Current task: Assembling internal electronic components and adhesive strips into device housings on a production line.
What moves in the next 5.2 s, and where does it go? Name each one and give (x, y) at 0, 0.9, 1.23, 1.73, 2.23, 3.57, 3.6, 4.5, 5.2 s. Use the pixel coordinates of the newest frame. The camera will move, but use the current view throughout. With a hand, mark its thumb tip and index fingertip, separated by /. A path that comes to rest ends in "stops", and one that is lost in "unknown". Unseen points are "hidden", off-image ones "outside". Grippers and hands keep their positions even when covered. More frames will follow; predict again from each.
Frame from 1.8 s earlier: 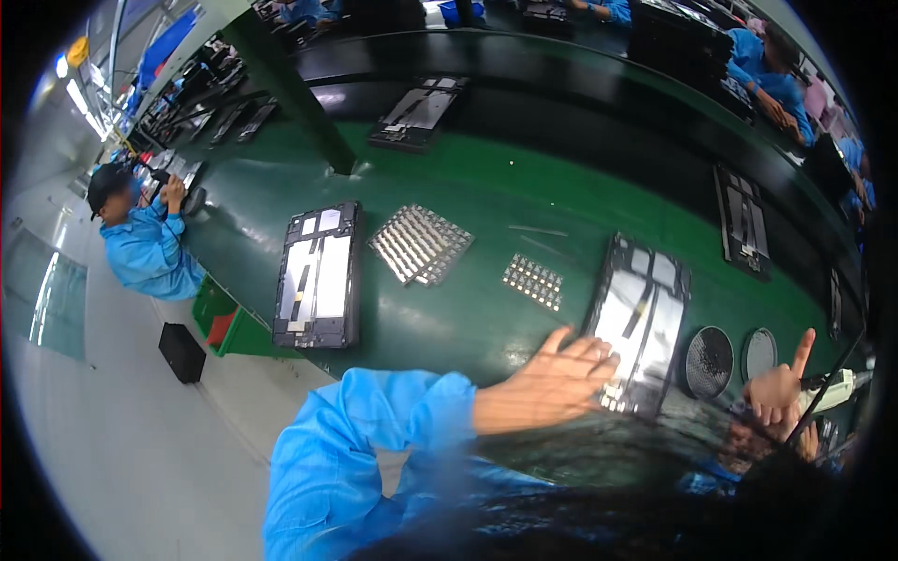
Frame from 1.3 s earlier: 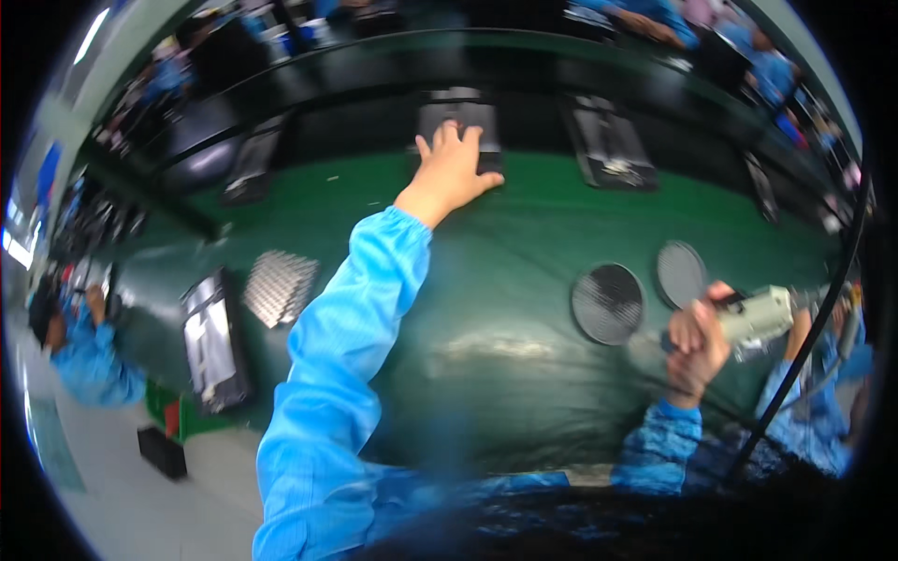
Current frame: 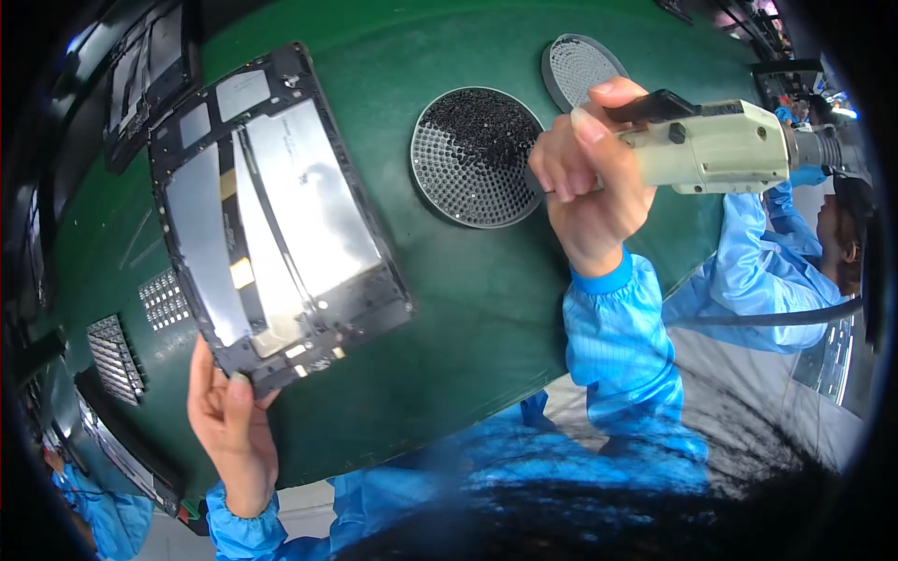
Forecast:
cream electric screwdriver: (695, 150) (691, 145) (691, 167) (594, 177) (530, 256) (259, 327) (256, 328) (237, 359) (726, 218)
black tablet housing with silver panels: (274, 217) (307, 220) stops
tiny circuit board: hidden hidden hidden (200, 291) (284, 328) (282, 322) stops
left hand: (234, 369)/(214, 317) (212, 332)/(175, 284) (187, 301)/(157, 274) (204, 303)/(198, 294) (278, 341)/(275, 320) (282, 336)/(258, 309) (285, 338)/(258, 306) (284, 326)/(259, 303) (283, 334)/(256, 313)
right hand: (586, 123)/(592, 88) (614, 117)/(602, 69) (567, 144)/(557, 72) (426, 207)/(422, 143) (386, 255)/(365, 172) (216, 307)/(211, 249) (218, 305)/(208, 249) (209, 318)/(206, 298) (535, 149)/(572, 71)

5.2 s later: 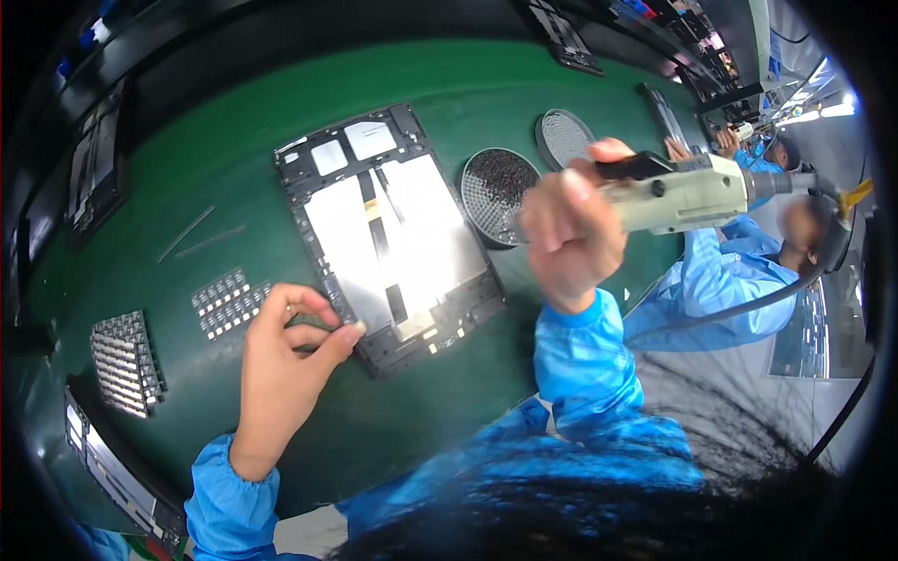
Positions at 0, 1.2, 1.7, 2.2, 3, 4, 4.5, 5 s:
cream electric screwdriver: (671, 195) (635, 178) (469, 321) (452, 317) (454, 314) (481, 298) (479, 296) (453, 293)
left hand: (354, 332)/(326, 313) (350, 321)/(331, 305) (349, 324)/(330, 311) (349, 323)/(332, 310) (336, 323)/(318, 311) (351, 322)/(334, 309) stops
right hand: (578, 175)/(593, 136) (564, 174)/(563, 138) (391, 319)/(396, 263) (392, 310)/(389, 251) (327, 347)/(327, 332) (371, 305)/(377, 270) (375, 302)/(384, 269) (367, 292)/(370, 254)

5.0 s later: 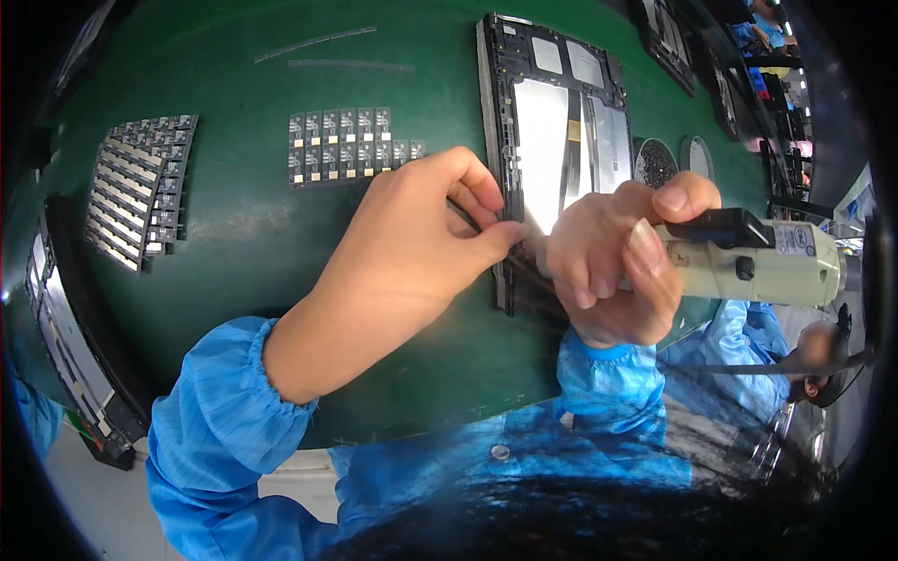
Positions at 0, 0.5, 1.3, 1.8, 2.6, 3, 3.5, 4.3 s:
cream electric screwdriver: (744, 261) (734, 204) (725, 223) (731, 249) (797, 271) (800, 272) (785, 268) (769, 237)
black tablet housing with silver panels: (561, 158) (561, 158) (561, 158) (561, 158) (575, 81) outside outside outside
black tablet housing with silver panels: (668, 42) (668, 42) (668, 42) (668, 42) (668, 42) (668, 42) (644, 2) (583, 122)
left hand: (513, 240)/(489, 215) (504, 239)/(484, 212) (498, 239)/(485, 213) (496, 242)/(484, 216) (508, 206)/(522, 162) outside (633, 33)/(616, 0) (529, 228)/(494, 205)
right hand: (617, 214)/(656, 179) (608, 184)/(636, 138) (598, 194)/(643, 172) (565, 222)/(623, 195) (776, 261)/(779, 224) (779, 258)/(778, 224) (763, 249)/(764, 218) (732, 207)/(738, 185)

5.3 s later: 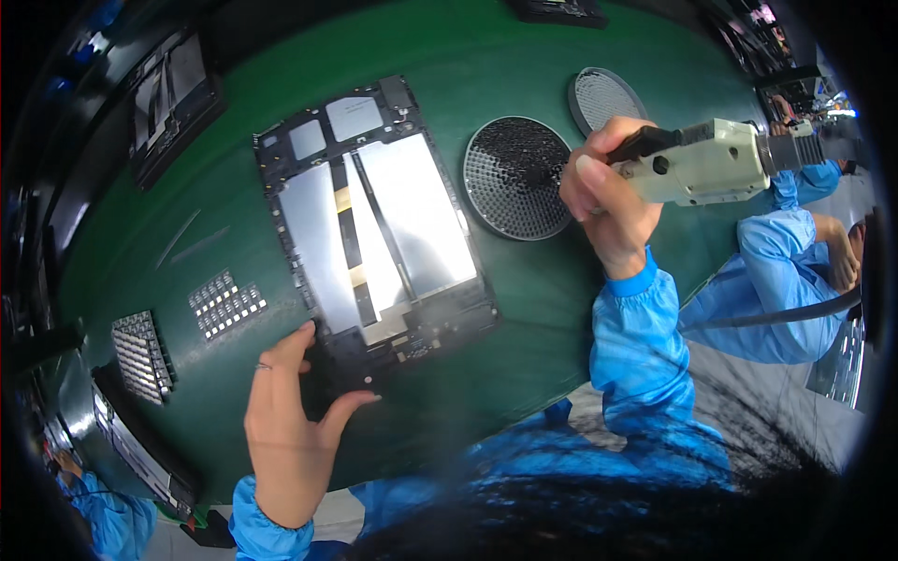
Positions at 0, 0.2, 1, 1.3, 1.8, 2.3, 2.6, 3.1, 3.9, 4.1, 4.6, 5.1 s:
cream electric screwdriver: (688, 164) (689, 157) (446, 283) (390, 292) (356, 334) (327, 312) (325, 283) (306, 299) (320, 276) (335, 269) (699, 201) (678, 180)
tiny circuit board: hidden hidden (230, 294) (301, 318) (309, 328) stops
left hand: (353, 398)/(299, 334) (236, 355)/(201, 315) (236, 291)/(226, 288) (294, 326)/(296, 309) (308, 332)/(308, 314) (309, 327)/(284, 301) (310, 329)/(285, 307) (310, 328)/(284, 302) (314, 326)/(287, 304) (320, 331)/(293, 311) (313, 329)/(280, 308) (308, 335)/(278, 313)
right hand: (589, 160)/(597, 127) (587, 160)/(589, 120) (318, 324)/(303, 239) (290, 308)/(264, 242) (288, 326)/(254, 249) (259, 315)/(259, 248) (259, 289)/(260, 230) (251, 301)/(257, 237) (248, 303)/(253, 265) (242, 319)/(243, 286) (607, 167)/(630, 131) (577, 157)/(599, 119)

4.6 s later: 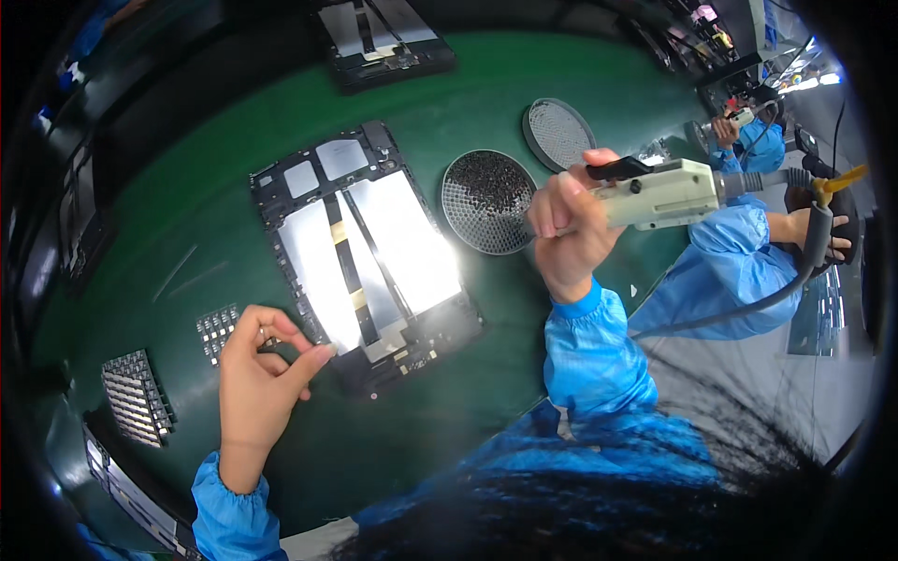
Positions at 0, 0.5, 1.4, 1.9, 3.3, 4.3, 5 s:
cream electric screwdriver: (652, 196) (633, 183) (650, 194) (379, 341) (375, 325) (690, 215) (660, 173)
black tablet housing with silver panels: (365, 255) (365, 255) (365, 255) (365, 255) (365, 255) (363, 241) (391, 26)
left hand: (324, 351)/(290, 334) (318, 359)/(288, 339) (324, 341)/(302, 335) (320, 337)/(296, 331) (317, 337)/(299, 329) (363, 399)/(308, 366) (367, 50)/(364, 56)
right hand: (576, 181)/(592, 150) (551, 176)/(566, 143) (574, 174)/(579, 132) (331, 319)/(311, 265) (319, 321)/(324, 292) (611, 211)/(610, 145) (594, 171)/(589, 137)

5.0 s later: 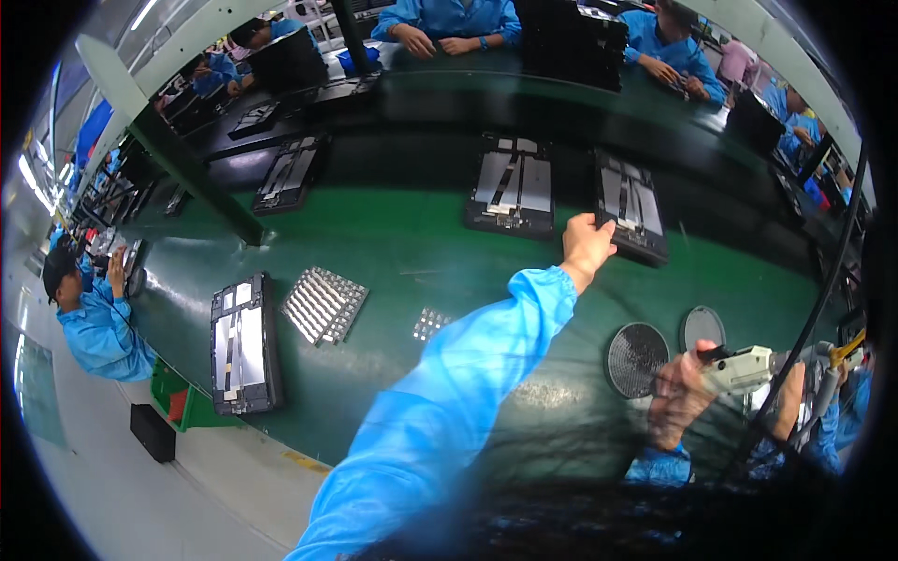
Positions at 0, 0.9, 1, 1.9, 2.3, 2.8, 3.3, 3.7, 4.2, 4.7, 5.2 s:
cream electric screwdriver: (732, 372) (724, 365) (738, 376) (726, 375) (731, 375) (719, 363) (714, 367) (709, 378) (608, 345) (614, 349) (603, 350)
black tablet housing with silver panels: (629, 206) (552, 215) stops
black tablet housing with silver panels: (511, 185) (513, 179) (530, 193) (527, 348) (539, 349) stops
tiny circuit board: hidden hidden hidden hidden hidden hidden hidden (443, 333) (460, 342) (501, 384) (497, 384)
left hand: (611, 225)/(606, 227) (469, 192)/(475, 195) (478, 208)/(484, 210) (478, 419)/(470, 383) (429, 349)/(439, 315) (426, 355)/(430, 316) (444, 346)/(442, 324) (441, 339)/(440, 330) (450, 342)/(452, 338) (490, 387)/(495, 376) (491, 381)/(496, 369)
right hand: (694, 357)/(702, 338) (676, 355)/(686, 340) (686, 357)/(698, 344) (692, 357)/(706, 337) (687, 361)/(703, 343) (674, 352)/(688, 333) (677, 356)/(687, 338) (669, 364)/(682, 333) (536, 341)/(548, 314) (547, 344)/(557, 317) (535, 346)/(544, 319)

